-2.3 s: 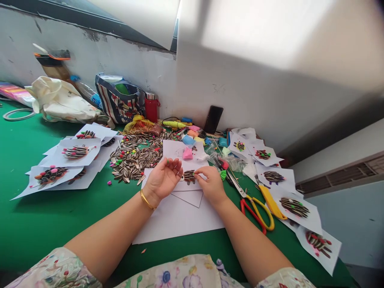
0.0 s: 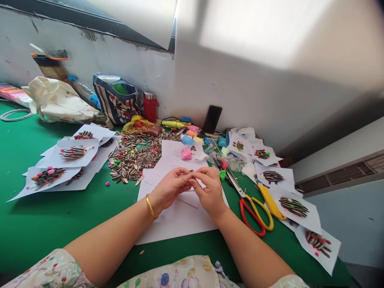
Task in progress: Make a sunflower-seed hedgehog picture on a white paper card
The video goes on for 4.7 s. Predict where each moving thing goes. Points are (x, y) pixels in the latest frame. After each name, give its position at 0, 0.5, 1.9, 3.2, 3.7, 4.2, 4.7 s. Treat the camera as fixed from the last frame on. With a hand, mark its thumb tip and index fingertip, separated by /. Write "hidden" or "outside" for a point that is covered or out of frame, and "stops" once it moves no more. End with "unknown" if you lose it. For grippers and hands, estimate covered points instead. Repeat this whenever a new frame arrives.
left hand: (192, 175)/(190, 175) (163, 159)/(182, 160) (162, 157)/(180, 159) (161, 157)/(175, 158) stops
right hand: (194, 179)/(190, 174) (179, 192)/(173, 188) (198, 176)/(196, 174) (197, 171)/(193, 171) stops

